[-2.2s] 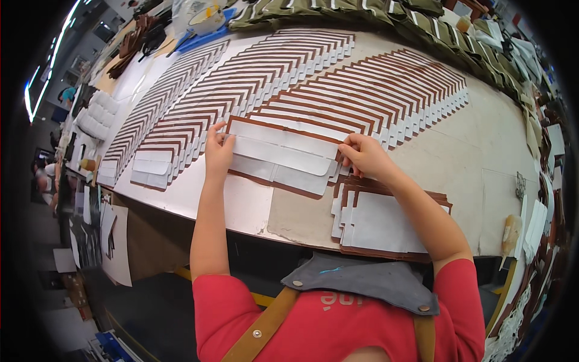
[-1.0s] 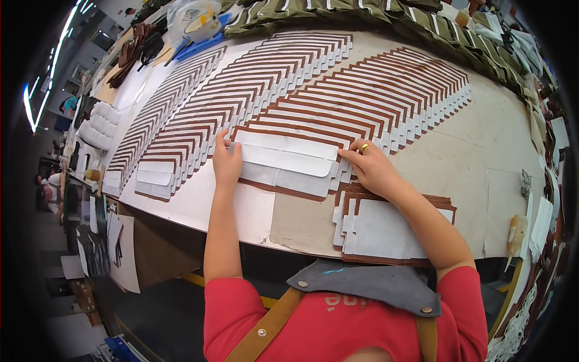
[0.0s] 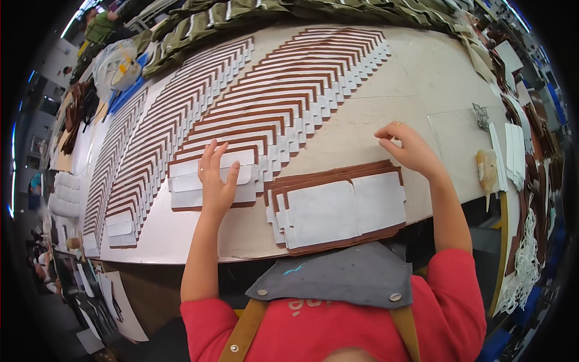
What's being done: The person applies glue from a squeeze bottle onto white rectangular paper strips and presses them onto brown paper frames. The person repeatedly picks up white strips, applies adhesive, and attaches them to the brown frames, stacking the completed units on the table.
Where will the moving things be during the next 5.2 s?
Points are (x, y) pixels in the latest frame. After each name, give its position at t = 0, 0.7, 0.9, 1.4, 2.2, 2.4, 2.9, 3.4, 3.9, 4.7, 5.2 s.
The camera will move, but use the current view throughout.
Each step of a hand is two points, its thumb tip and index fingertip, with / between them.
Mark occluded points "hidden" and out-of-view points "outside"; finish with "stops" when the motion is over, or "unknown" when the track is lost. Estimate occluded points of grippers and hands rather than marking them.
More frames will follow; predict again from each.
white slotted paper strip: hidden hidden hidden hidden (438, 167) (433, 141) stops
thin bunch of white paper strips: (498, 156) (497, 142) (498, 145) (463, 150) (452, 163) (476, 173) (454, 129) (449, 145) (536, 157) (477, 149) (513, 156)
left hand: (238, 164)/(229, 146) (355, 211)/(364, 182) (357, 183)/(362, 163) (442, 180)/(441, 159) (422, 174)/(421, 169) (394, 140)/(393, 138) (392, 155)/(383, 132) (426, 158)/(422, 151) (422, 161)/(424, 156) (444, 178)/(446, 164) (447, 176)/(449, 165)
right hand: (381, 141)/(378, 137) (497, 149)/(498, 153) (496, 160)/(498, 164) (448, 164)/(447, 164) (434, 170)/(432, 169) (480, 167)/(477, 164) (445, 147)/(448, 149) (436, 148)/(433, 153) (531, 160)/(529, 159) (478, 147)/(475, 148) (509, 156)/(509, 156)

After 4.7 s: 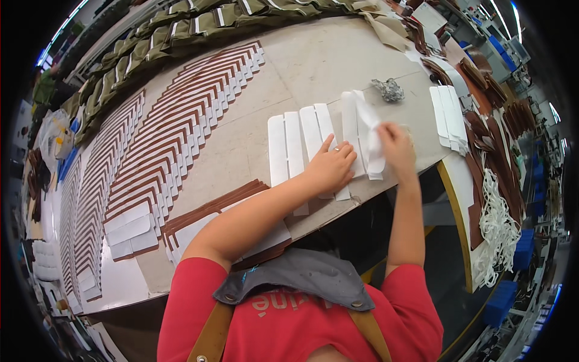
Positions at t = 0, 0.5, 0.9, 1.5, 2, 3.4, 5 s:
glue squeeze bottle: (406, 145) (406, 145) (395, 146) (328, 90) (296, 81) (313, 138) (304, 170)
thin bunch of white paper strips: (371, 131) (434, 121) (411, 128) stops
left hand: (349, 173)/(350, 156) (352, 170)/(353, 156) (315, 169)/(319, 157) (276, 180)/(275, 164) (280, 189)/(276, 164) stops
right hand: (384, 126)/(382, 127) (435, 120)/(436, 121) (392, 146)/(409, 142) (360, 89)/(348, 88) (323, 77)/(321, 83) (353, 132)/(342, 134) (317, 210)/(327, 154)

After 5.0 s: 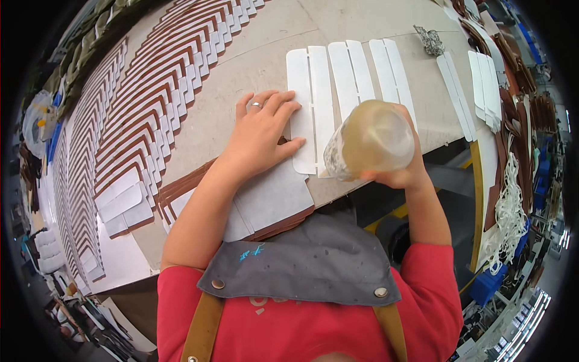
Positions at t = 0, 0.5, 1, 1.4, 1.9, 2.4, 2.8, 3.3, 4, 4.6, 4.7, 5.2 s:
glue squeeze bottle: (369, 141) (392, 38) (373, 21) (382, 46) (385, 104) (418, 54) (396, 23) (402, 46) (425, 93) (401, 27) (403, 35) (418, 111)
left hand: (296, 139)/(295, 108) (298, 140)/(295, 108) (298, 140)/(295, 110) (297, 140)/(295, 108) (294, 139)/(293, 108) (294, 138)/(292, 111) (342, 158)/(343, 134) (338, 157)/(341, 138) unknown
right hand: (354, 179)/(372, 107) (388, 43)/(403, 30) (363, 23)/(386, 16) (386, 38)/(386, 38) (387, 104)/(390, 90) (434, 54)/(416, 48) (402, 17)/(394, 21) (407, 39)/(404, 41) (439, 92)/(423, 82) (405, 22)/(401, 23) (410, 30)/(404, 29) (421, 117)/(423, 91)

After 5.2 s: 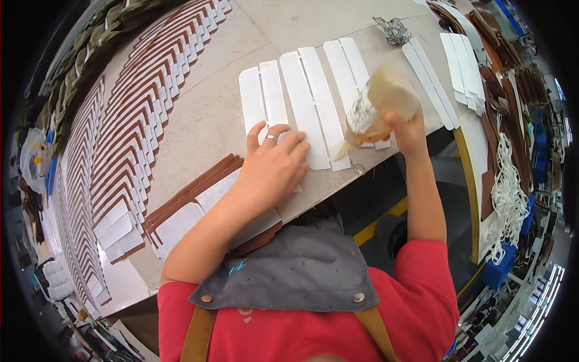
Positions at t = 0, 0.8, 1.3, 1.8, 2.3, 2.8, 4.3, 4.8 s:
glue squeeze bottle: (380, 109) (377, 32) (364, 23) (383, 62) (396, 116) (396, 24) (425, 64) (389, 21)
left hand: (300, 166)/(303, 149) (300, 164)/(304, 149) (302, 164)/(303, 150) (299, 164)/(303, 149) (297, 163)/(302, 147) (325, 154)/(325, 138) (338, 144)/(342, 129) (340, 146)/(343, 131)
right hand: (381, 115)/(385, 86) (371, 37)/(389, 23) (359, 22)/(378, 18) (388, 56)/(389, 54) (402, 114)/(401, 96) (400, 20)/(399, 20) (436, 65)/(429, 55) (388, 18)/(401, 19)

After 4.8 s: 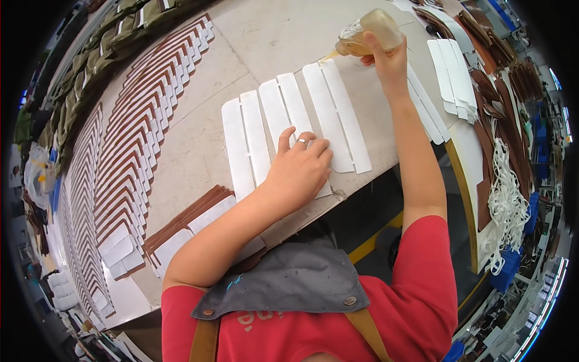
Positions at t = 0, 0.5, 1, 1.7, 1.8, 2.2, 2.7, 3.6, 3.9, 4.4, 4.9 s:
glue squeeze bottle: (367, 35) (389, 76) (408, 149) (379, 42) (370, 40) (380, 41) (401, 80) (430, 115) (397, 121) (398, 126) (398, 126)
white slotted paper strip: (246, 145) (246, 145) (246, 145) (246, 145) (246, 145) (246, 145) (246, 145) (246, 145) (250, 160) (173, 159) (105, 190)
left hand: (323, 171)/(325, 155) (322, 169)/(325, 154) (320, 167)/(322, 152) (322, 169)/(325, 152) (323, 169)/(325, 154) (323, 170)/(324, 153) (321, 168)/(323, 152) (265, 172)/(257, 160) (254, 218)/(248, 202) (142, 192)/(132, 185) (97, 244)/(88, 234)
right hand: (364, 33)/(381, 31) (391, 74)/(398, 66) (395, 179)/(422, 124) (371, 47)/(394, 38) (361, 44)/(384, 35) (374, 41)/(392, 37) (403, 79)/(412, 73) (442, 101)/(431, 102) (402, 103)/(415, 89) (346, 140)/(348, 121) (290, 141)/(274, 121)

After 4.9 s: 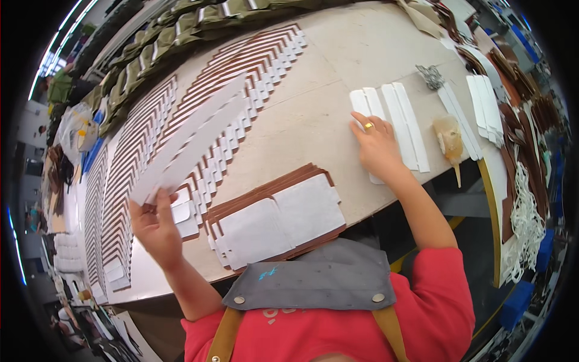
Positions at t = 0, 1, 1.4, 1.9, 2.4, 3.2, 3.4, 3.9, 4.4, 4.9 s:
white slotted paper strip: (193, 140) (219, 182) (256, 205) (271, 217) (272, 217) (274, 215) stops
left hand: (162, 192)/(152, 179) (198, 221)/(191, 208) (212, 234)/(202, 230) (242, 248)/(237, 236) (245, 247)/(240, 231) (245, 248)/(239, 232) (244, 248)/(241, 233) (244, 248)/(242, 232) (278, 233)/(278, 215) (276, 233)/(277, 216)
right hand: (366, 143)/(356, 124) (307, 152)/(315, 126) (331, 191)/(349, 147) (340, 210)/(335, 187) (342, 208)/(331, 192) (338, 207)/(326, 190) (337, 208)/(326, 188) (336, 207)/(324, 188) (297, 214)/(287, 203) (299, 193)/(295, 184)

